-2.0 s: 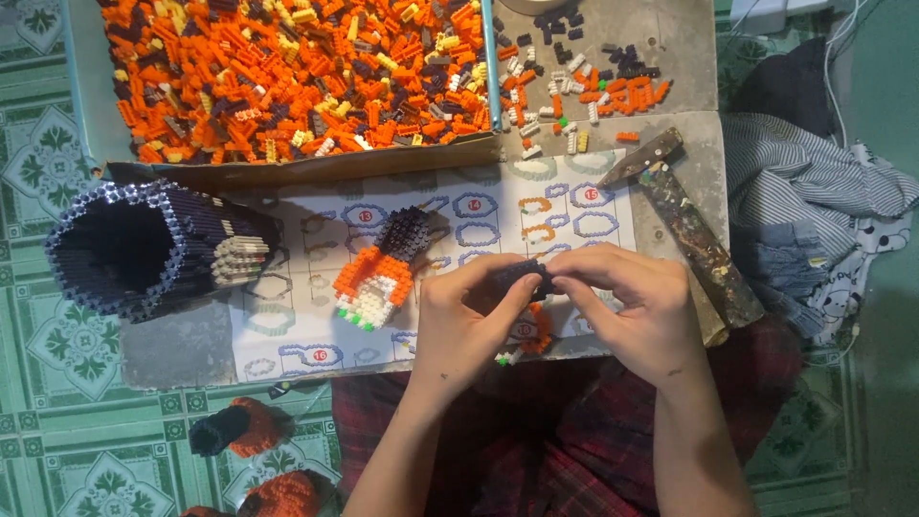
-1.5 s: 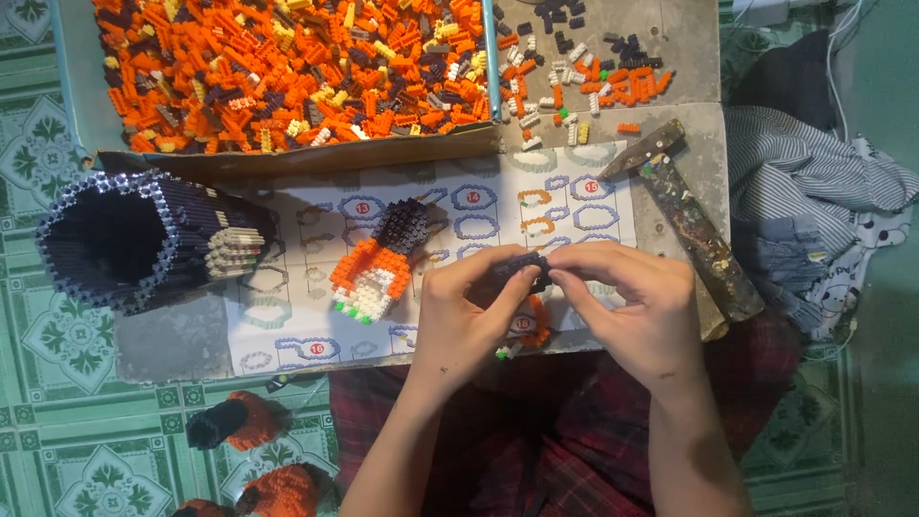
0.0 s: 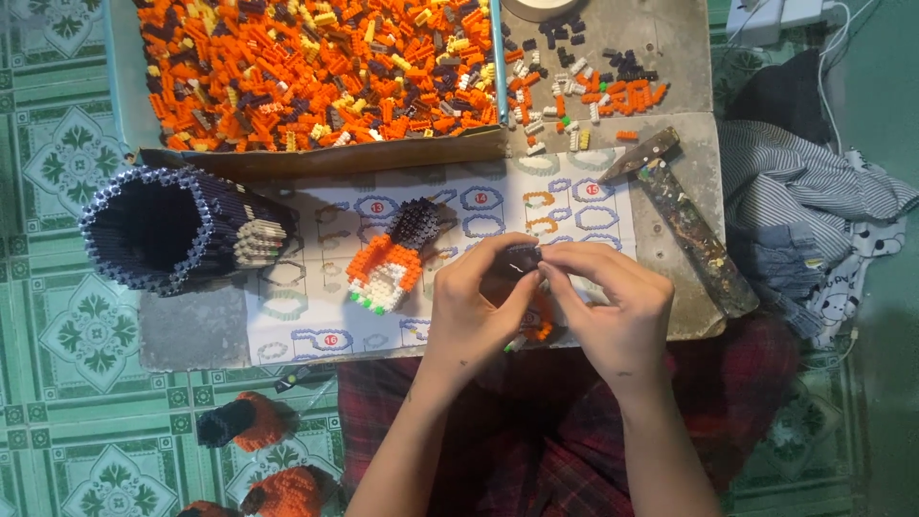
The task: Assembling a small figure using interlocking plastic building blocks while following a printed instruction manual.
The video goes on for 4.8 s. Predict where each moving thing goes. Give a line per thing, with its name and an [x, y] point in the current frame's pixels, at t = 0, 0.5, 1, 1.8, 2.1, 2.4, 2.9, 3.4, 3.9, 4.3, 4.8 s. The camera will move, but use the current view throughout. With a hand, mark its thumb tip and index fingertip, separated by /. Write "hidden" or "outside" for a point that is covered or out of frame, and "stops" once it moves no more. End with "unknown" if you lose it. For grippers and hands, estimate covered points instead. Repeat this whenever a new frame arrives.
small worn hammer: [682, 220] [682, 220] [682, 220] [614, 283] [665, 262] [700, 235] stops
navy block ring: [518, 261] [524, 263] [540, 257] [543, 255] [543, 257] [540, 260] [538, 254] [601, 277] [605, 277] stops
orange block ring with white and green edge: [533, 320] [533, 320] [533, 320] [533, 320] [533, 320] [533, 320] [514, 307] [512, 287] [520, 269] [523, 267] [526, 274]
left hand: [538, 275]/[538, 243] [539, 273]/[545, 251] [533, 266]/[535, 221] [540, 276]/[531, 225] [540, 276]/[532, 221] [508, 281]/[522, 242] [522, 334]/[514, 309] [516, 318]/[516, 286] [523, 302]/[520, 279] [530, 304]/[519, 276] [539, 305]/[529, 262]
right hand: [548, 258]/[544, 257] [552, 269]/[551, 255] [665, 248]/[698, 195] [659, 330]/[616, 269] [687, 303]/[657, 243] [692, 271]/[672, 216] [545, 281]/[527, 245] [600, 302]/[594, 269] [604, 303]/[598, 269] [604, 304]/[600, 273] [605, 311]/[599, 281]

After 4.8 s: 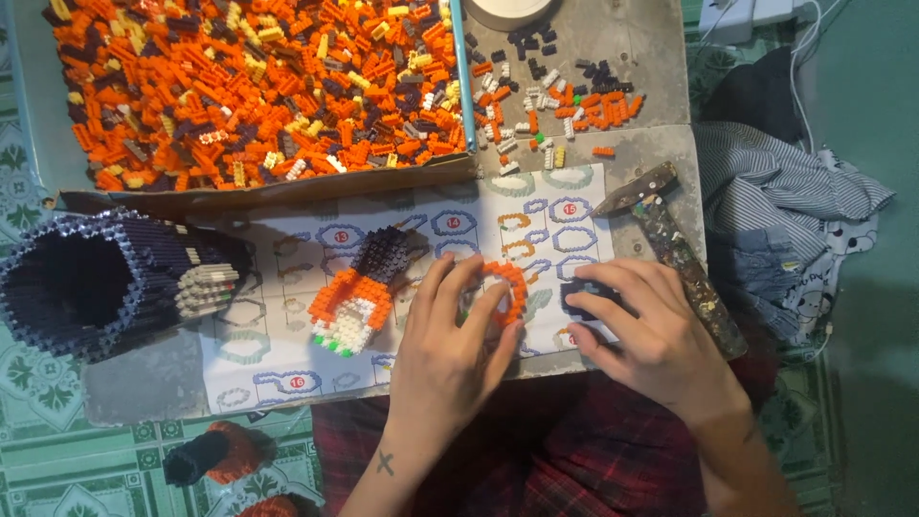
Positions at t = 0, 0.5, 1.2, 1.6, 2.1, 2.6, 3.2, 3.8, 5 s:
small worn hammer: [676, 256] [676, 256] [676, 256] [676, 256] [676, 256] [676, 256] [696, 268] [604, 341] [673, 265]
navy block ring: [583, 297] [561, 298] [554, 300] [550, 303] hidden hidden [549, 290] [549, 290] hidden
orange block ring with white and green edge: [498, 294] [506, 301] [506, 301] [506, 303] [504, 302] [503, 303] [500, 300] [496, 304] [527, 396]
left hand: [513, 326]/[501, 283] [523, 334]/[507, 277] [516, 335]/[507, 283] [515, 337]/[507, 283] [515, 332]/[506, 280] [516, 331]/[506, 281] [517, 328]/[489, 271] [516, 331]/[483, 273] [513, 465]/[491, 399]
right hand: [579, 327]/[573, 298] [554, 318]/[550, 295] [548, 319]/[541, 299] [549, 320]/[534, 296] [543, 337]/[523, 300] [542, 332]/[526, 299] [712, 305]/[716, 238] [638, 371]/[591, 308] [555, 433]/[537, 402]

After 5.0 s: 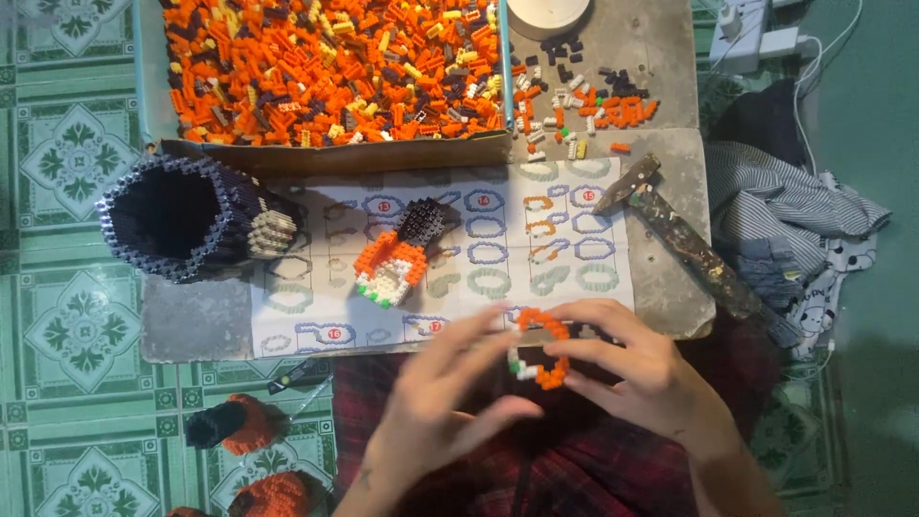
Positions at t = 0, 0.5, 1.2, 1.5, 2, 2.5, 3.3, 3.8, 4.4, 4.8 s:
orange block ring with white and green edge: [540, 349] [558, 292] [558, 290] [558, 290] [560, 292] [586, 306] [548, 355] [540, 365] hidden hidden
orange, white and navy block figure section: [399, 256] [406, 270] [434, 288] [440, 283] [447, 280] [453, 300] [509, 338] [518, 360] [525, 366] [529, 364]
left hand: [526, 398]/[508, 333] [414, 314]/[366, 254] [433, 334]/[398, 277] [438, 327]/[397, 273] [441, 326]/[400, 272] [451, 346]/[421, 283] [491, 380]/[484, 315] [514, 406]/[507, 336] [527, 405]/[519, 352] [537, 411]/[528, 351]
right hand: [565, 385]/[549, 349] [583, 323]/[559, 284] [551, 323]/[540, 273] [555, 318]/[539, 278] [555, 325]/[553, 268] [582, 331]/[578, 290] [534, 376]/[544, 331] [522, 393]/[529, 347] [525, 399]/[540, 355] [530, 393]/[552, 356]

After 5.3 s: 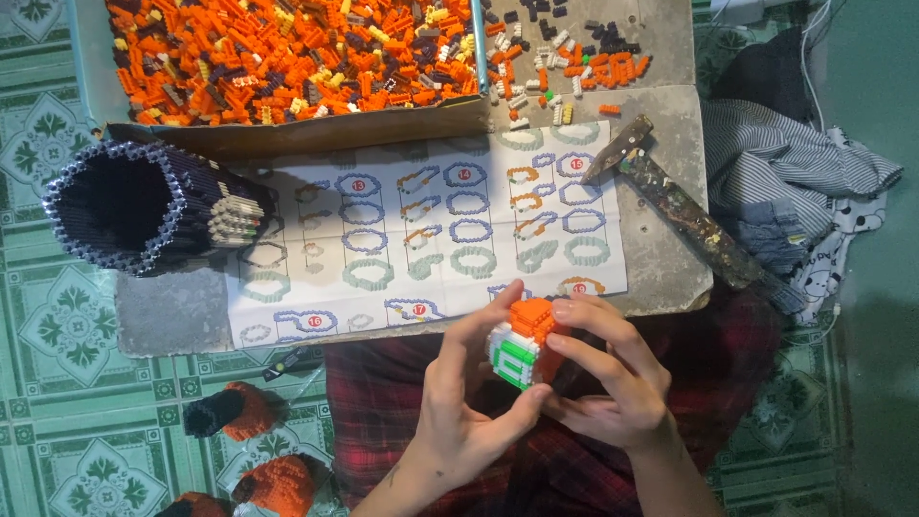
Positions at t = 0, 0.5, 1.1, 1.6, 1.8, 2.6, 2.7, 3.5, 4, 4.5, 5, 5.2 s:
orange, white and navy block figure section: [526, 346] [535, 352] [550, 383] [547, 388] [547, 378] [555, 383] [560, 387] [528, 394] [528, 398] [531, 402] [523, 403] [517, 395]
left hand: [543, 399]/[513, 312] [542, 399]/[522, 312] [560, 433]/[542, 351] [558, 423]/[543, 359] [557, 437]/[517, 323] [574, 445]/[559, 368] [576, 449]/[563, 376] [541, 438]/[517, 365] [535, 431]/[513, 372] [533, 444]/[515, 373] [514, 443]/[502, 376] [508, 438]/[490, 384]
right hand: [523, 385]/[550, 342] [558, 394]/[575, 351] [565, 412]/[564, 355] [558, 416]/[562, 360] [566, 408]/[567, 344] [573, 409]/[576, 346] [576, 414]/[583, 349] [537, 434]/[554, 370] [550, 446]/[549, 374] [575, 462]/[576, 395] [578, 458]/[590, 422] [575, 430]/[597, 412]

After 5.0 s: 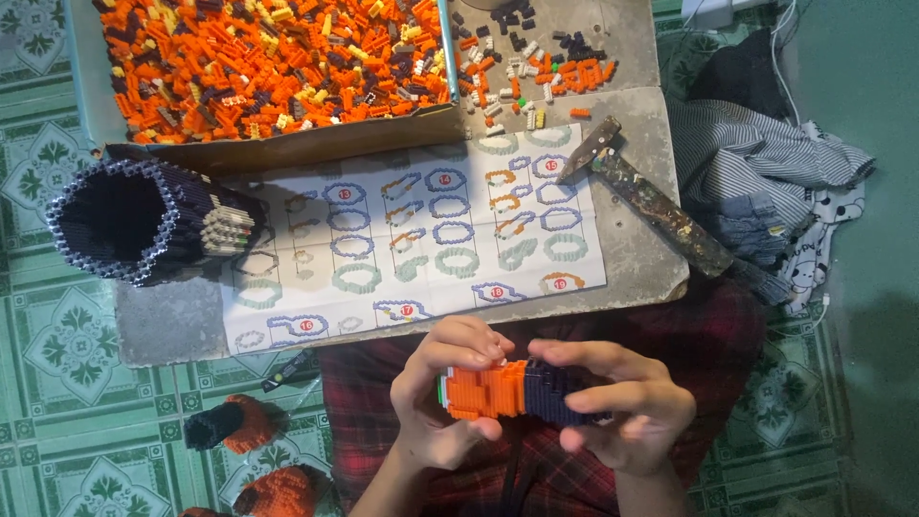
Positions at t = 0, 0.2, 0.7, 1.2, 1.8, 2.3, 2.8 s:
orange, white and navy block figure section: [511, 391] [506, 384] [489, 377] stops
left hand: [500, 426]/[490, 365] [496, 422]/[478, 372] [484, 416]/[458, 385] [479, 411]/[455, 378] [480, 414]/[453, 392] [489, 413]/[462, 394] [489, 415]/[462, 398]
right hand: [567, 444]/[578, 410] [564, 419]/[585, 400] [550, 402]/[573, 382] [543, 399]/[566, 385] [541, 394]/[555, 382] [540, 413]/[554, 388] [543, 407]/[561, 394]

